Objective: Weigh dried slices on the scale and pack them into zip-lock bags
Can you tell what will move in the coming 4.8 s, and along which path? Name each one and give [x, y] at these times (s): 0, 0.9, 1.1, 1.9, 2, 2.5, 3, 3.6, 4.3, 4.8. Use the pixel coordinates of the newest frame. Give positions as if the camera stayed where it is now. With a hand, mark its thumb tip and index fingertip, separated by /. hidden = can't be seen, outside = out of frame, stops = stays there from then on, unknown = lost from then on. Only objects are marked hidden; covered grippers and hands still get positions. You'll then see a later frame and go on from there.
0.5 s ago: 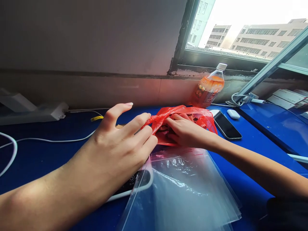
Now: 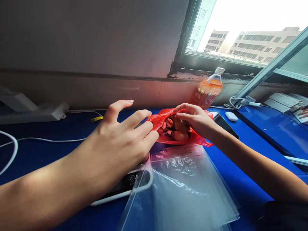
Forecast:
dark brown dried slice: hidden [177, 153] [129, 194] [148, 166] [146, 164] [135, 172] [137, 167] [128, 174] [125, 187] [125, 187]
orange-brown dried slice: hidden [132, 160] [132, 160] [134, 162] [123, 162] [32, 160] [75, 152] [97, 181] hidden hidden
left hand: [141, 137]/[147, 143] outside/[191, 225] outside/[197, 228] [135, 165]/[133, 162] [127, 169]/[125, 166] [41, 157]/[54, 149] [60, 159]/[77, 149] [87, 188]/[94, 181] [84, 213]/[101, 205] [85, 224]/[105, 211]
right hand: [175, 117]/[175, 114] [185, 159]/[186, 158] [148, 188]/[136, 189] [158, 165]/[150, 163] [156, 165]/[151, 163] [149, 174]/[141, 178] [149, 167]/[142, 170] [144, 181]/[139, 171] [186, 127]/[188, 122] [154, 195]/[145, 202]

